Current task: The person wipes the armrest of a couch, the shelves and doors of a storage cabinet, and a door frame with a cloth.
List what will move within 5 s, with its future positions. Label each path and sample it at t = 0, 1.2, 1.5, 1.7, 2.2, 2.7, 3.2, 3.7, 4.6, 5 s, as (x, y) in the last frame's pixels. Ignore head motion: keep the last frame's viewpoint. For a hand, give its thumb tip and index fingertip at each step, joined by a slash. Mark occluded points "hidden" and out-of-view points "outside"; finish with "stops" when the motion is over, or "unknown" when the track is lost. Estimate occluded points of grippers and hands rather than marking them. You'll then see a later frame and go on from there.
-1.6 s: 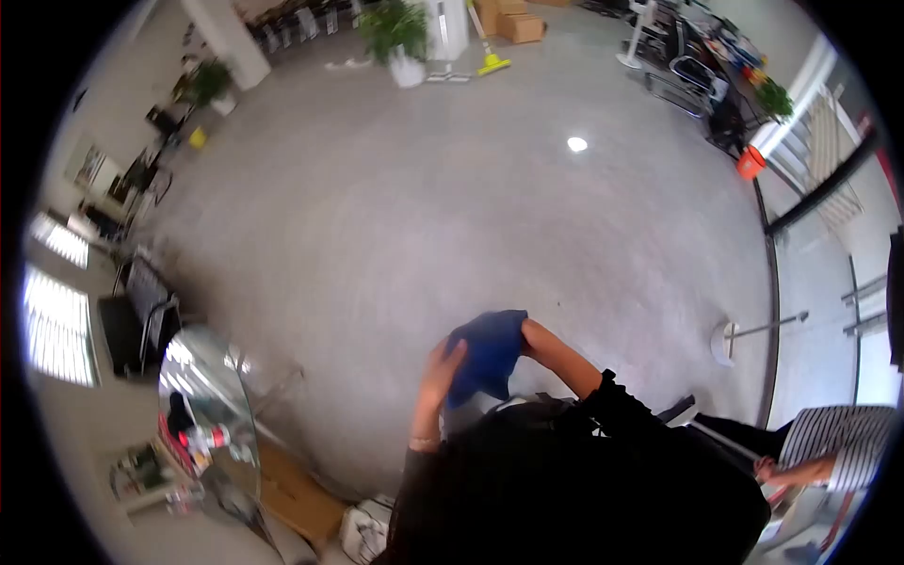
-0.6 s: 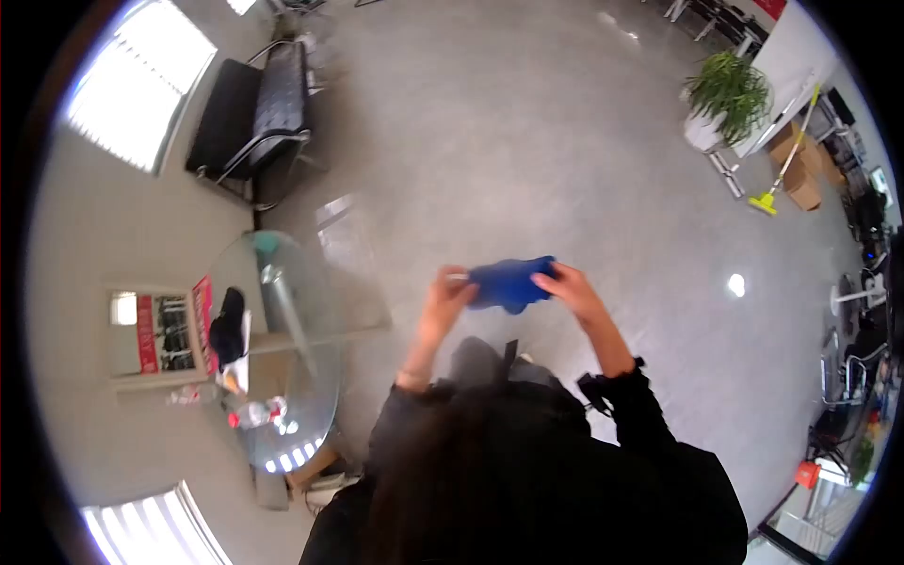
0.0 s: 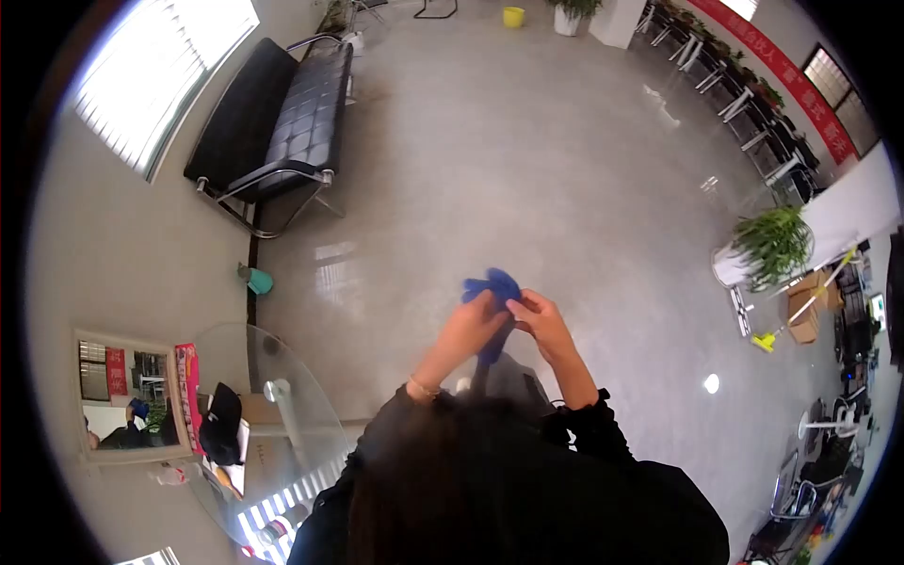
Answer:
blue cloth: (493, 294) (273, 155) (254, 142) (241, 146) (207, 166) (200, 183) (203, 186) (216, 183) (213, 188) (221, 188)
left hand: (503, 313)/(490, 312) (252, 178)/(256, 183) (235, 175)/(239, 180) (227, 168)/(226, 178) (200, 187)/(199, 191) (201, 188)/(201, 191) (201, 192)/(203, 195) (217, 183)/(214, 184) (215, 189)/(210, 191) (224, 194)/(222, 195)
right hand: (510, 302)/(505, 304) (281, 125)/(282, 129) (256, 119)/(258, 123) (244, 122)/(248, 125) (208, 150)/(209, 147) (194, 188)/(190, 189) (205, 185)/(198, 187) (220, 181)/(216, 182) (215, 187)/(210, 186) (220, 190)/(214, 186)

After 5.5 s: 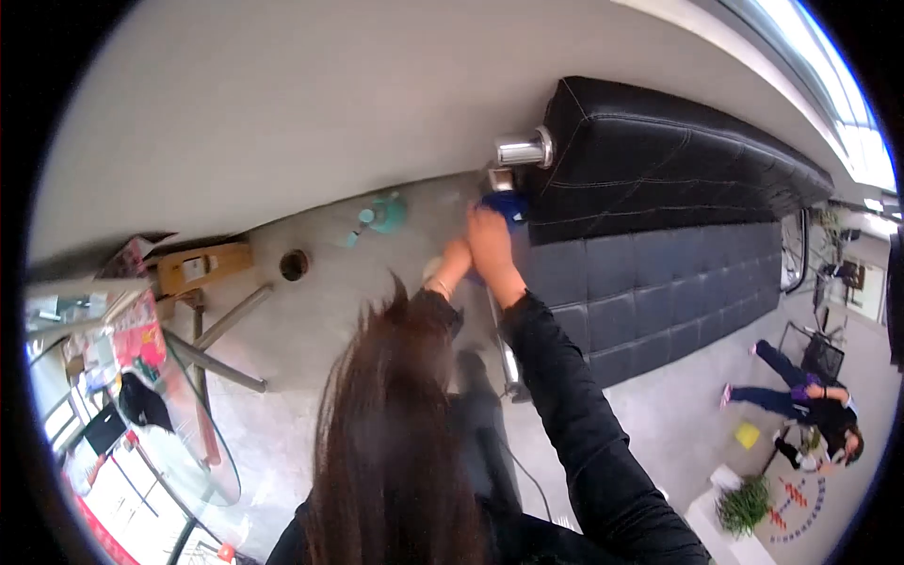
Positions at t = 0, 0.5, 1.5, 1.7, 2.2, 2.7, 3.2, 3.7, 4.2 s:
blue cloth: (503, 209) (451, 459) outside outside (256, 538) (226, 558) (185, 532) (165, 528) (128, 487)
left hand: (474, 239)/(475, 241) (414, 468)/(416, 459) outside outside (264, 556)/(264, 552) outside (190, 546)/(190, 544) (174, 540)/(174, 538) (131, 498)/(131, 495)
right hand: (470, 228)/(473, 208) (483, 460)/(480, 448) outside outside (238, 519)/(235, 513) (214, 549)/(214, 547) (172, 514)/(171, 512) (152, 513)/(152, 511) (122, 475)/(121, 472)

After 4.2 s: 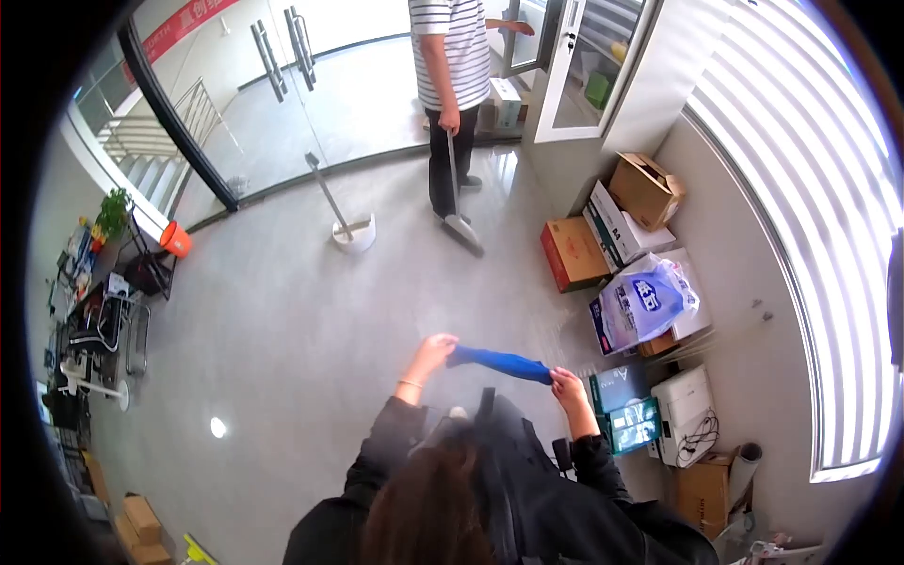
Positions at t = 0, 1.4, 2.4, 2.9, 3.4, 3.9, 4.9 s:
blue cloth: (500, 363) (570, 126) (602, 132) (594, 121) (566, 68) (564, 54) (592, 42)
glass cabinet door with lock and keys: (593, 64) (602, 38) (641, 54) (661, 60) (595, 19) stops
left hand: (454, 346)/(458, 340) (566, 105)/(559, 98) (609, 126)/(607, 123) (594, 117)/(604, 113) (562, 62)/(568, 60) (548, 51)/(552, 52) (594, 39)/(600, 36)
right hand: (553, 372)/(555, 368) (577, 148)/(577, 149) (611, 106)/(619, 107) (607, 116)/(619, 127) (576, 70)/(577, 73) (583, 53)/(583, 54) (582, 49)/(591, 49)

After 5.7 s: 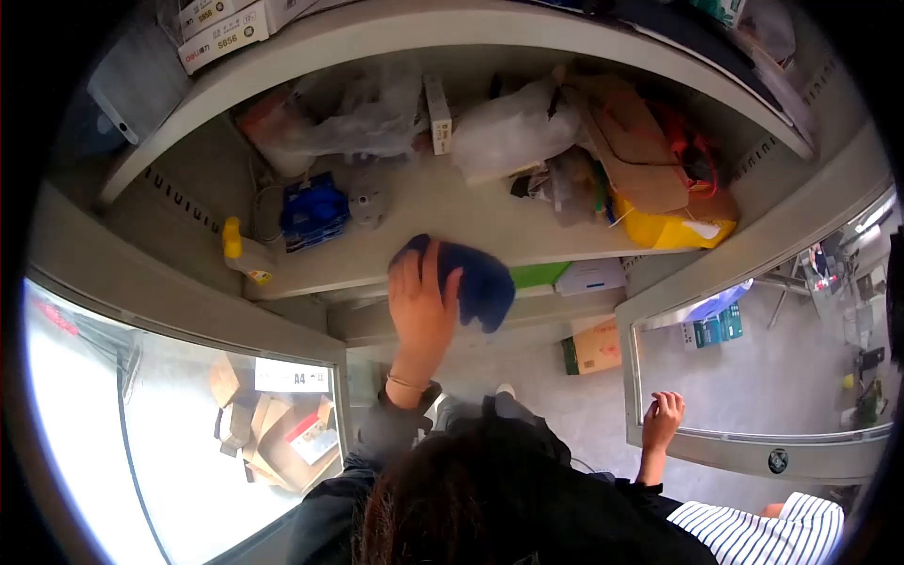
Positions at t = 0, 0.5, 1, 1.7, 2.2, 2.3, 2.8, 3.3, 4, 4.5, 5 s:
blue cloth: (463, 280) (532, 267) (437, 278) (463, 252) (492, 251) (498, 243) (512, 249) (581, 243) (360, 266) (434, 267) (617, 254)
left hand: (455, 270)/(435, 240) (526, 233)/(527, 214) (386, 264)/(375, 239) (414, 259)/(386, 233) (453, 283)/(435, 252) (452, 256)/(439, 229) (474, 265)/(459, 235) (583, 257)/(570, 227) (329, 293)/(312, 263) (391, 291)/(375, 269) (593, 270)/(611, 244)
right hand: (657, 403)/(656, 395) (542, 274)/(551, 241) (420, 280)/(413, 250) (445, 266)/(447, 231) (481, 271)/(478, 235) (474, 252)/(471, 221) (506, 269)/(509, 239) (590, 269)/(592, 248) (356, 290)/(344, 262) (444, 289)/(425, 266) (630, 281)/(624, 264)

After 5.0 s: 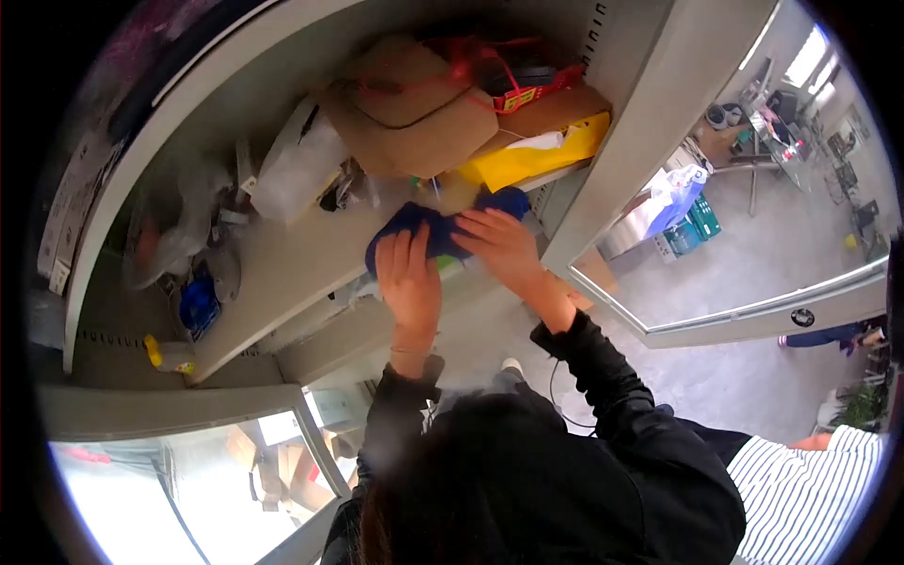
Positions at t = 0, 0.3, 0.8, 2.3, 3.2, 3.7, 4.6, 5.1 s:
blue cloth: (444, 230) (476, 331) (368, 325) (433, 304) (387, 375) (395, 312) (282, 293) (280, 281)
left hand: (425, 259)/(423, 226) (447, 337)/(453, 312) (349, 344)/(353, 331) (410, 335)/(412, 317) (364, 382)/(366, 368) (368, 340)/(354, 312) (266, 320)/(253, 303) (264, 299)/(254, 285)
right hand: (477, 251)/(456, 238) (495, 325)/(490, 298) (393, 333)/(380, 320) (446, 314)/(443, 307) (398, 370)/(403, 364) (422, 290)/(421, 259) (293, 302)/(279, 274) (293, 284)/(280, 256)

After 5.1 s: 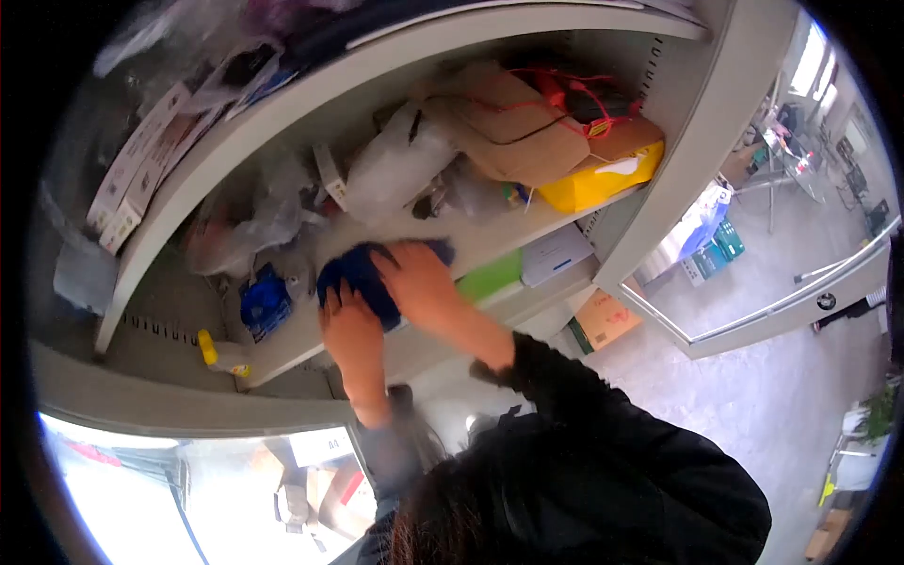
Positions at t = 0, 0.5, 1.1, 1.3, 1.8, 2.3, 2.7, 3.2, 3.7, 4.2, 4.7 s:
blue cloth: (374, 277) (437, 256) (545, 339) (557, 366) (510, 513) outside outside (484, 530) (489, 411) (461, 380) (454, 385)
glass cabinet door with lock and keys: (770, 219) (770, 219) (770, 219) (774, 208) (773, 211) (813, 275) (750, 263) (542, 118) (503, 85) (532, 77) (566, 86)
glass cabinet door without lock: (212, 487) (212, 487) (212, 487) (212, 487) (212, 487) (153, 517) (143, 509) (150, 453) (175, 337) (200, 277) (196, 271)
left hand: (356, 295)/(342, 281) (422, 261)/(407, 250) (535, 352)/(537, 342) (538, 363)/(540, 357) (473, 531)/(478, 534) outside outside (448, 505)/(389, 503) (464, 359)/(407, 375) (449, 316)/(397, 336) (446, 321)/(396, 337)
right hand: (389, 280)/(379, 251) (470, 259)/(461, 236) (731, 366)/(729, 355) (792, 329)/(786, 316) (781, 314)/(771, 297) (809, 384)/(801, 344) (726, 418)/(733, 400) (549, 369)/(561, 357) (475, 289)/(482, 264) (445, 264)/(454, 244) (450, 261)/(457, 243)

